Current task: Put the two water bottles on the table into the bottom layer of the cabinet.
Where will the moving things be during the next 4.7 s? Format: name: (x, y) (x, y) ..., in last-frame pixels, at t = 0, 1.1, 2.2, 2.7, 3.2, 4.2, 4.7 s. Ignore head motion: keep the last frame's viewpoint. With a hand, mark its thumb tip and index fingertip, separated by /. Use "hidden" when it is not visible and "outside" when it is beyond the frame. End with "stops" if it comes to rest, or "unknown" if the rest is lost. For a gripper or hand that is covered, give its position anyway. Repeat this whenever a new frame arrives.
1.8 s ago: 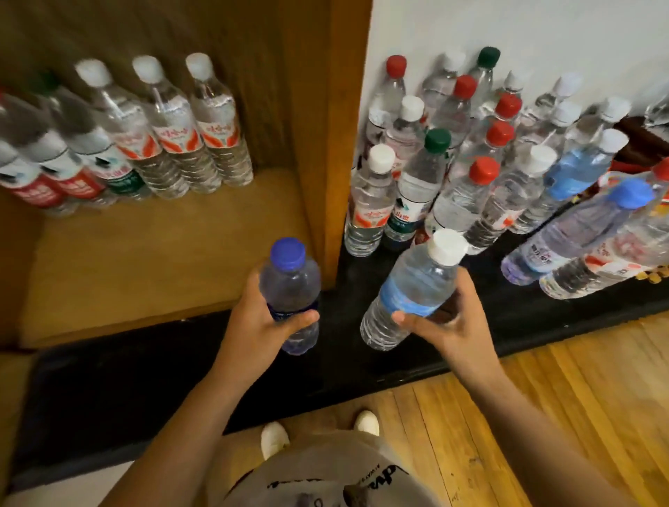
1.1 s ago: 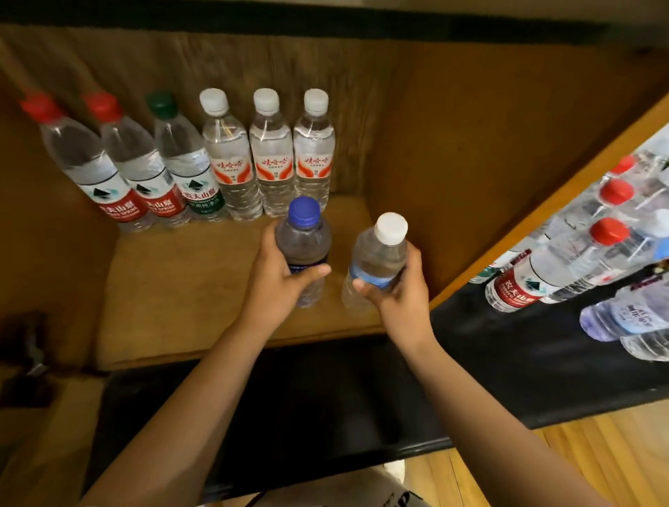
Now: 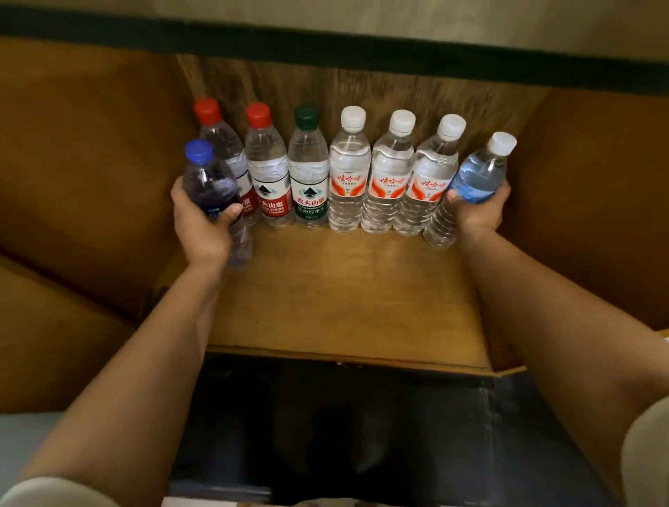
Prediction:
left hand: (240, 206)/(193, 175) (235, 221)/(235, 231) (365, 301)/(371, 292) (534, 434)/(552, 434) outside outside outside
right hand: (450, 192)/(491, 176) (447, 189)/(479, 177) (438, 311)/(445, 283) outside/(648, 487) outside outside outside

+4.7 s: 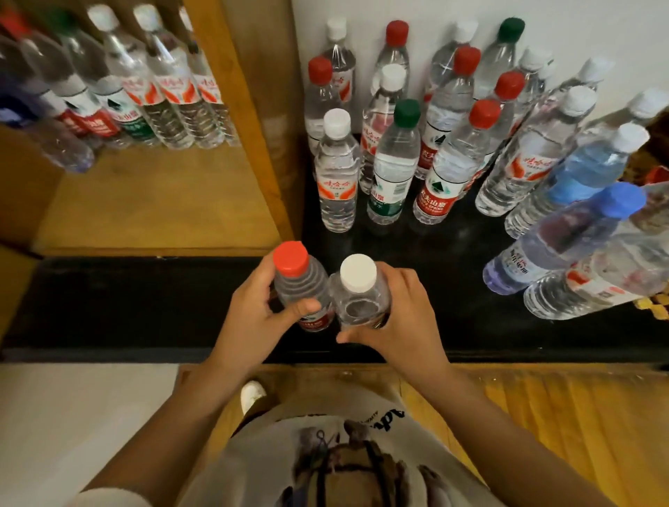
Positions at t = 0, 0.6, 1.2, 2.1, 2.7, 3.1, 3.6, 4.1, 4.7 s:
red-capped water bottle: (303, 286) (271, 274) (105, 182) (60, 117) (55, 97) (34, 98) (37, 96) (43, 95) (36, 99)
white-capped bottle with red and white label: (360, 295) (335, 284) (168, 189) (125, 128) (122, 108) (118, 107) (115, 108) (118, 107) (122, 130)
left hand: (323, 298)/(304, 242) (298, 306)/(268, 238) (120, 213)/(93, 159) (78, 136)/(36, 93) (73, 123)/(14, 84) (44, 97)/outside (40, 90)/outside (36, 94)/outside (126, 206)/(130, 177)
right hand: (336, 340)/(361, 265) (302, 322)/(331, 252) (139, 229)/(152, 161) (100, 163)/(124, 102) (95, 136)/(123, 82) (92, 137)/(118, 81) (86, 133)/(113, 85) (81, 135)/(117, 89) (170, 211)/(175, 195)

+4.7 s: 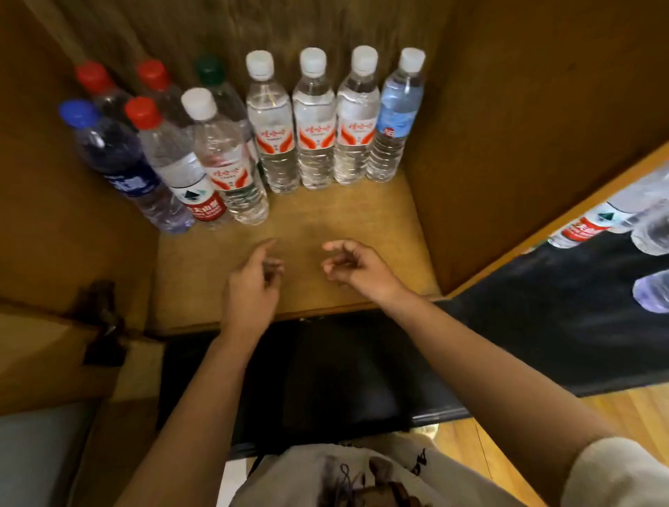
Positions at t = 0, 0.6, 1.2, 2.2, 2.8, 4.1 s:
green-capped water bottle: hidden (562, 196) (562, 196) (566, 263) (584, 332) (396, 299)
red-capped water bottle: hidden (628, 191) (628, 191) (655, 268) (659, 331) (469, 289)
left hand: (278, 272)/(276, 239) (500, 317)/(515, 313) (628, 187)/(622, 142) (644, 243)/(627, 223) outside/(660, 302) (437, 337)/(401, 277)
right hand: (331, 273)/(324, 252) (560, 328)/(551, 312) (642, 212)/(667, 186) outside outside/(656, 298) (444, 330)/(464, 276)

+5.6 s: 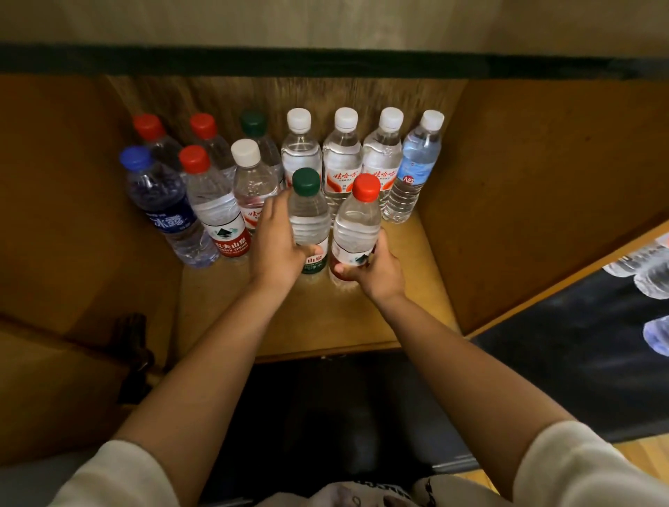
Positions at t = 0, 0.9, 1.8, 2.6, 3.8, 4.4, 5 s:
green-capped water bottle: (308, 222) (308, 201) (307, 200) (305, 186) stops
red-capped water bottle: (355, 230) (349, 205) (350, 196) (368, 198) stops
blue-capped purple-tinted bottle: (657, 335) (657, 335) (657, 335) (657, 335) (661, 305) (640, 317) (486, 366)
white-capped bottle with red and white label: outside outside outside outside outside outside (574, 361)
left hand: (321, 248)/(289, 188) (320, 173)/(308, 147) (317, 178)/(316, 150) (409, 291)/(419, 271) outside outside (664, 361)/(613, 332)
right hand: (332, 267)/(362, 228) (338, 192)/(347, 158) (344, 170)/(353, 142) (436, 286)/(431, 249) outside outside outside

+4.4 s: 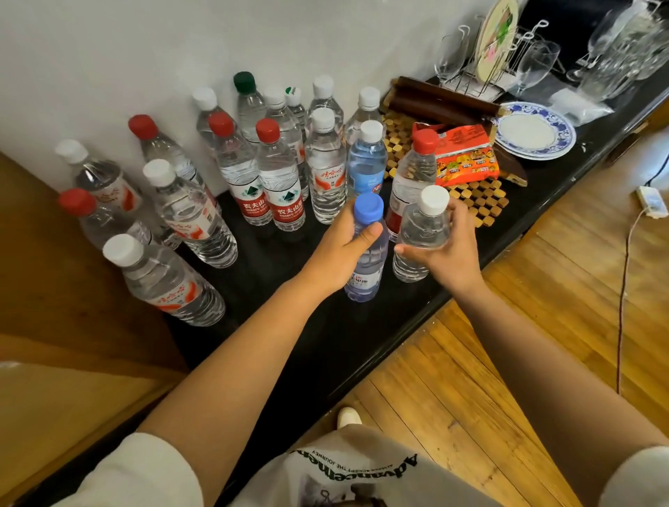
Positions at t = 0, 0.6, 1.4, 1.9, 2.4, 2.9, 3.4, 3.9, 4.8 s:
blue-capped purple-tinted bottle: (366, 249) (84, 474) outside outside outside outside outside outside outside
white-capped bottle with red and white label: (420, 234) (219, 385) outside outside outside outside (15, 278) (17, 273) (21, 267)
left hand: (379, 224)/(377, 194) (118, 414)/(155, 366) outside outside outside outside outside outside (92, 430)/(104, 400)
right hand: (393, 250)/(434, 200) (259, 354)/(253, 307) outside outside outside outside outside outside (108, 423)/(85, 400)

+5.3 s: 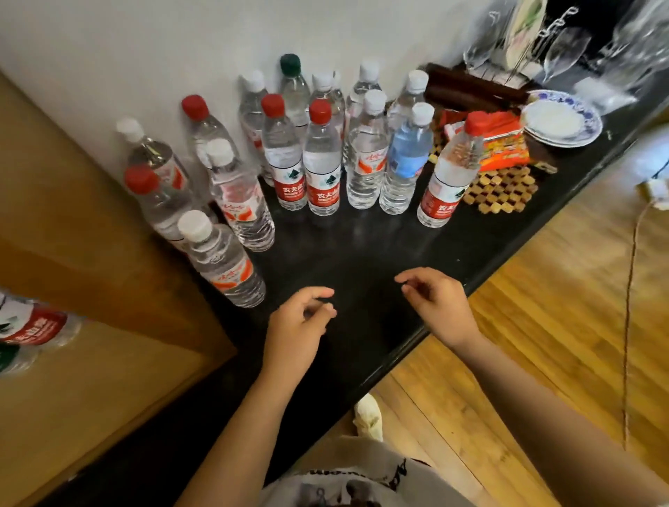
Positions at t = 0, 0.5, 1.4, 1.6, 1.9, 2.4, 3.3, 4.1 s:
white-capped bottle with light blue label: (406, 160) (406, 160) (387, 235) (378, 273) (366, 286) (357, 283) outside outside
red-capped water bottle: (452, 172) (452, 172) (441, 221) (425, 260) (422, 277) (407, 280) (37, 426) outside
left hand: (328, 307)/(338, 296) (428, 124)/(410, 94) (418, 190)/(407, 188) (416, 235)/(401, 232) (405, 272)/(378, 236) (392, 309)/(358, 268) outside outside
right hand: (404, 289)/(394, 280) (455, 173)/(483, 139) (443, 210)/(444, 184) (424, 259)/(423, 224) (419, 283)/(428, 234) (397, 319)/(408, 264) outside/(8, 424) outside

